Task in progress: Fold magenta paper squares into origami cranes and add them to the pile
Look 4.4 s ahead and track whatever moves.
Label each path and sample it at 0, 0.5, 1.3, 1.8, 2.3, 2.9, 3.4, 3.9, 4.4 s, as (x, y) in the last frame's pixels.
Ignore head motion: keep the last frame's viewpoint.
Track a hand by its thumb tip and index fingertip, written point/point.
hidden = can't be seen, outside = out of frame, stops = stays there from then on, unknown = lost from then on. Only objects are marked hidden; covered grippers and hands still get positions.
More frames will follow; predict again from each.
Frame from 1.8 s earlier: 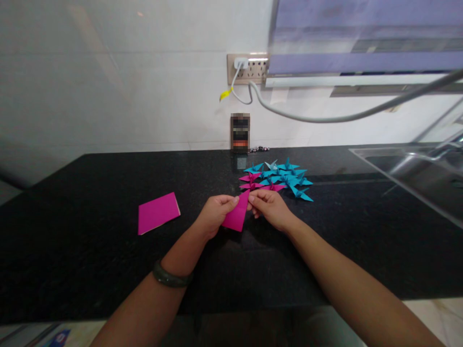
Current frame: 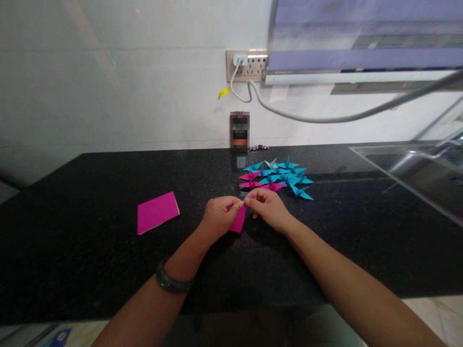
folded magenta origami paper: (238, 219) (238, 219) (242, 208) (238, 194) (245, 204) (238, 208) (234, 210) stops
left hand: (242, 203)/(244, 207) (242, 203)/(244, 206) (242, 198)/(242, 203) (237, 192)/(236, 200) (244, 203)/(246, 205) (241, 198)/(243, 203) (238, 198)/(242, 203) stops
right hand: (244, 200)/(246, 202) (248, 199)/(245, 202) (247, 196)/(254, 202) (248, 206)/(243, 206) (247, 198)/(248, 200) (251, 204)/(238, 198) (251, 209)/(236, 205) (251, 211)/(237, 209) (252, 212)/(238, 212)

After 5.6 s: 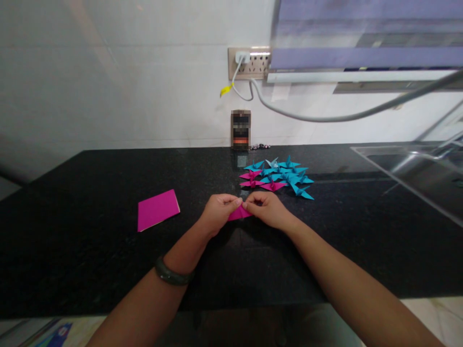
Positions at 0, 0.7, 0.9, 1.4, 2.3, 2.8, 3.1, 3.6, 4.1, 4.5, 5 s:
folded magenta origami paper: (239, 212) (237, 207) (238, 206) (241, 203) (239, 202) (238, 202) (239, 201) (244, 200) (250, 207) (250, 205) (251, 212)
left hand: (244, 201)/(244, 205) (241, 197)/(240, 200) (240, 198)/(237, 200) (239, 191)/(240, 198) (236, 194)/(238, 199) (234, 193)/(236, 198) (234, 193)/(235, 198) (238, 193)/(239, 196) (243, 196)/(245, 205) (246, 200)/(248, 206) (248, 203)/(249, 211)
right hand: (244, 205)/(247, 211) (252, 202)/(256, 208) (250, 200)/(257, 207) (245, 197)/(250, 204) (241, 208)/(240, 203) (241, 208)/(240, 205) (242, 208)/(240, 206) (247, 203)/(244, 199) (250, 205)/(242, 204) stops

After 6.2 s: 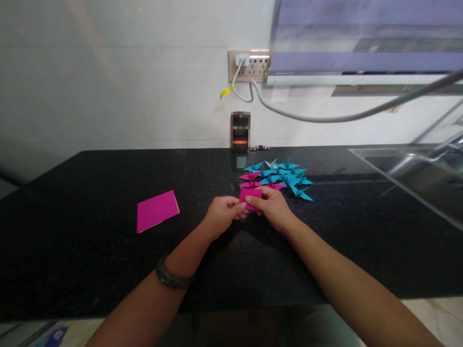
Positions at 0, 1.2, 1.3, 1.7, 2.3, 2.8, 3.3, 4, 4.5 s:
folded magenta origami paper: (250, 198) (252, 207) (251, 209) (251, 205) (246, 193) (247, 193) (252, 197) (247, 202) (243, 201)
left hand: (250, 204)/(248, 209) (249, 206)/(243, 207) (249, 205)/(243, 206) (243, 195)/(241, 202) (249, 205)/(244, 209) (248, 205)/(243, 211) (251, 208)/(246, 215) (247, 200)/(243, 201) (241, 194)/(241, 196)
right hand: (246, 198)/(248, 199) (247, 208)/(256, 210) (246, 210)/(255, 212) (247, 204)/(253, 206) (245, 204)/(246, 204) (252, 195)/(251, 193) (257, 186)/(260, 197) (250, 195)/(245, 191) (246, 199)/(248, 190)

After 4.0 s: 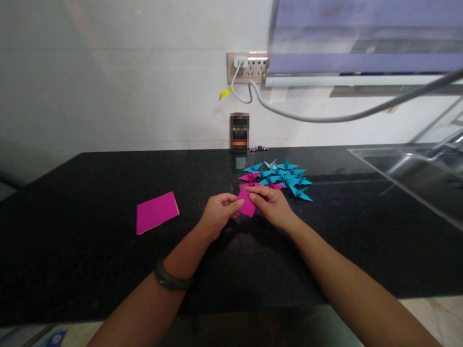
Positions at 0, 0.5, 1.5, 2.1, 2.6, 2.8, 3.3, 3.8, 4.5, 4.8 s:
folded magenta origami paper: (247, 202) (242, 201) (243, 200) (240, 205) (240, 204) (239, 206) (239, 207) stops
right hand: (249, 196)/(245, 192) (246, 199)/(248, 191) (250, 196)/(242, 190) (250, 206)/(238, 202) (249, 204)/(238, 200) (249, 207)/(238, 204) (247, 209)/(237, 208) (245, 211)/(237, 211) (241, 207)/(246, 206) (241, 209)/(245, 208)

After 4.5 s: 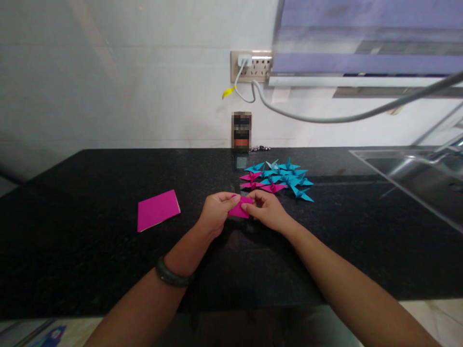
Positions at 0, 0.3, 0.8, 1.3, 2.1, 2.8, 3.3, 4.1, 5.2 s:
folded magenta origami paper: (240, 208) (240, 208) (242, 210) (247, 203) (240, 193) stops
right hand: (242, 206)/(247, 205) (243, 208)/(246, 207) (245, 208)/(247, 208) (251, 197)/(255, 204) (248, 207)/(242, 198) (248, 201)/(246, 196) (249, 202)/(243, 199) (249, 196)/(249, 200) (250, 194)/(249, 199)

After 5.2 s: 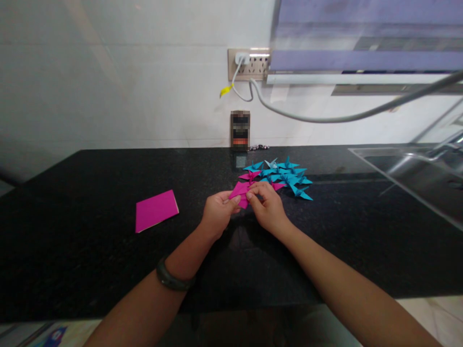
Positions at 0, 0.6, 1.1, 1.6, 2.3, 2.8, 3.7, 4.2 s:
folded magenta origami paper: (241, 194) (242, 194) (243, 196) (241, 198) (240, 196) (243, 201) (239, 207) (239, 209)
left hand: (245, 198)/(245, 194) (244, 198)/(242, 194) (244, 200)/(243, 194) (243, 200)/(239, 203) (236, 190)/(237, 194) (242, 196)/(242, 193) (239, 198)/(241, 196) (242, 198)/(242, 198)
right hand: (249, 194)/(248, 199) (243, 197)/(246, 191) (242, 200)/(245, 198) (242, 201)/(244, 199) (242, 205)/(239, 198) (246, 196)/(248, 197) (249, 206)/(237, 209) (249, 207)/(238, 211)

